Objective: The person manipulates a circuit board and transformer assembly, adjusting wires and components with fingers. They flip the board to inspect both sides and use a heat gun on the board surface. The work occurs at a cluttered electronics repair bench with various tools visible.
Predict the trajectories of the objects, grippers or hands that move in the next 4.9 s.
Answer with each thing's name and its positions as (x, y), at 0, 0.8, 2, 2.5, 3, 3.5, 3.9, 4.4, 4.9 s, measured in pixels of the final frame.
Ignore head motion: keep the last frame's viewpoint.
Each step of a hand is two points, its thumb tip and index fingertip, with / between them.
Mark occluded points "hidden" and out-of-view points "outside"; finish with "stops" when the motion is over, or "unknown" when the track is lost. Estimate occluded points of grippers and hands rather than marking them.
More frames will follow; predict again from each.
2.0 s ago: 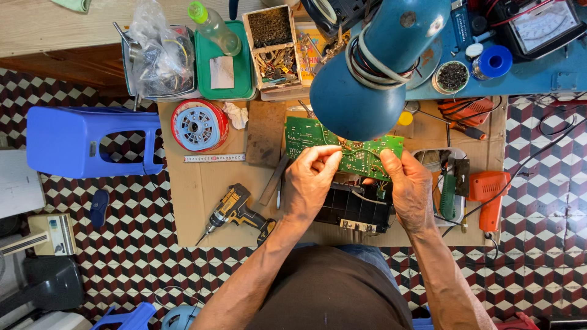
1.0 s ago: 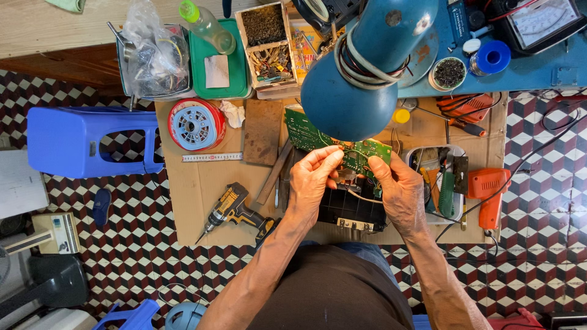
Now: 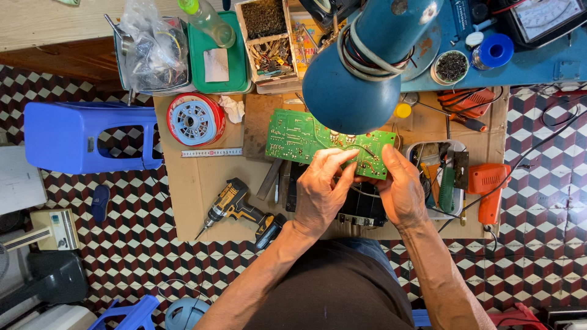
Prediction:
green circuit board: (330, 145) (327, 167) (325, 159) stops
left hand: (354, 164)/(354, 149) (354, 164)/(354, 155) (359, 163)/(356, 154) (350, 158)/(350, 148) (348, 153)/(348, 144) (347, 152)/(345, 142) stops
right hand: (391, 146)/(367, 140) (382, 145)/(359, 156) (376, 143)/(356, 145) (372, 136)/(349, 149) (373, 132)/(347, 149) (371, 131)/(343, 143) (370, 131)/(345, 145) stops

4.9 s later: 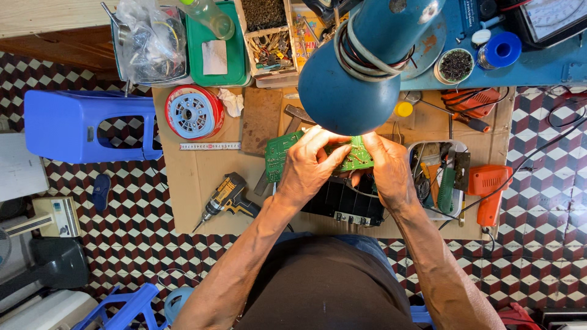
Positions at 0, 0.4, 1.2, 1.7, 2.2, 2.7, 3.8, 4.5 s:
green circuit board: (323, 155) (325, 158) (330, 186) (330, 196) (336, 196) (346, 198) (347, 185) (349, 186)
left hand: (348, 149)/(344, 137) (284, 153)/(282, 144) (310, 176)/(309, 176) (319, 190)/(320, 176) (333, 199)/(334, 181) (329, 169)/(326, 161) (324, 152)/(329, 153) (325, 157)/(329, 155)
right hand: (370, 130)/(346, 147) (376, 146)/(351, 154) (390, 192)/(370, 182) (395, 205)/(372, 195) (402, 207)/(382, 196) (411, 193)/(389, 180) (418, 172)/(395, 165) (422, 169)/(397, 165)

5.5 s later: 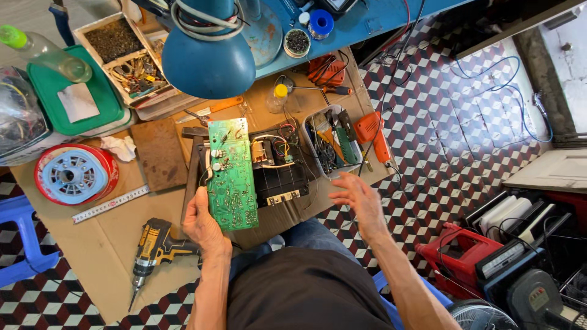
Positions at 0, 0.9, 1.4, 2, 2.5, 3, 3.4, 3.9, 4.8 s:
green circuit board: (231, 174) (250, 181) (219, 207) (215, 193) (219, 188) (219, 188) (224, 189) (213, 170) (216, 156)
black chassis with transformer: (268, 167) (268, 167) (268, 167) (268, 167) (268, 167) (268, 167) (268, 167) (255, 183) (246, 183)
orange vented soldering gun: (371, 131) (373, 127) (395, 126) (466, 157) (359, 148) (346, 153) (351, 154) stops
left hand: (200, 193)/(208, 193) (248, 207)/(247, 201) (221, 237)/(218, 228) (210, 217)/(209, 210) (216, 211)/(211, 206) (216, 209)/(212, 207) (221, 210)/(212, 209) (197, 185)/(194, 180) (193, 169)/(159, 148)
right hand: (353, 178)/(342, 174) (374, 149)/(388, 130) (395, 144)/(417, 128) (461, 180)/(480, 171) (368, 169)/(383, 152) (348, 154)/(352, 138) (290, 127)/(284, 121) (297, 170)/(298, 160) (290, 167)/(284, 161)

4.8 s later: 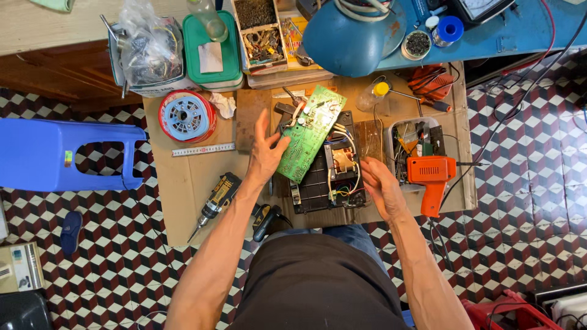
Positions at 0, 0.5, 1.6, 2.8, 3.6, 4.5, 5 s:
green circuit board: (309, 134) (306, 137) (335, 130) (335, 142) stops
black chassis with transformer: (325, 168) (324, 168) (352, 155) stops
orange vented soldering gun: (431, 174) (431, 174) (435, 177) (522, 206) (384, 194) (376, 193) (381, 195)
left hand: (288, 139)/(265, 113) (294, 163)/(301, 157) (305, 143)/(305, 140) (313, 152)/(312, 152) (308, 157)/(308, 159) stops
right hand: (374, 166)/(366, 159) (354, 151)/(348, 145) (442, 173)/(445, 167) (473, 215)/(483, 200) (342, 201)/(355, 187) (336, 194)/(347, 178) (342, 199)/(348, 195)

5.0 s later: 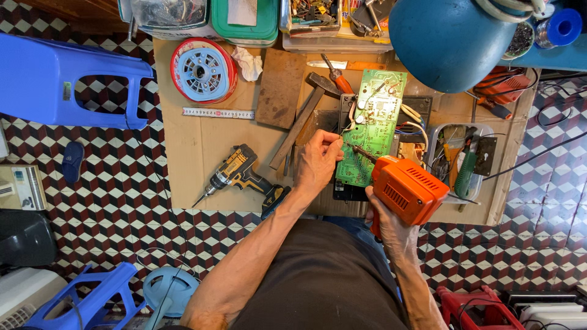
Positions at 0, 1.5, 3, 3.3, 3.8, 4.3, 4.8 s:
green circuit board: (371, 128) (375, 130) (411, 115) stops
orange vented soldering gun: (408, 191) (466, 245) outside outside outside outside outside
left hand: (341, 141)/(339, 141) (342, 138)/(340, 134) outside (557, 181)/(543, 173) outside outside outside
right hand: (370, 196)/(376, 191) (460, 238)/(487, 235) outside outside outside outside outside

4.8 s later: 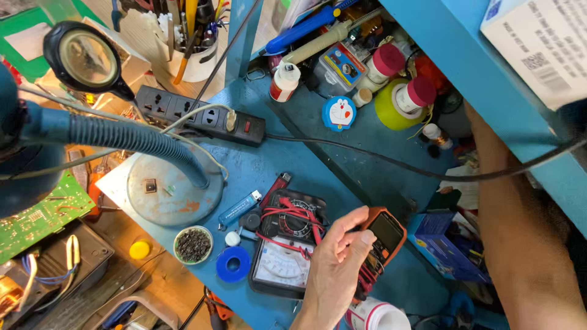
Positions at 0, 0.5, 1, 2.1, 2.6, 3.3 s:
left hand: (368, 238)/(364, 215) (362, 242)/(364, 231) (380, 275)/(383, 260) outside outside outside
right hand: (470, 99)/(471, 100) (462, 96)/(473, 93) (459, 115)/(479, 106) outside outside outside

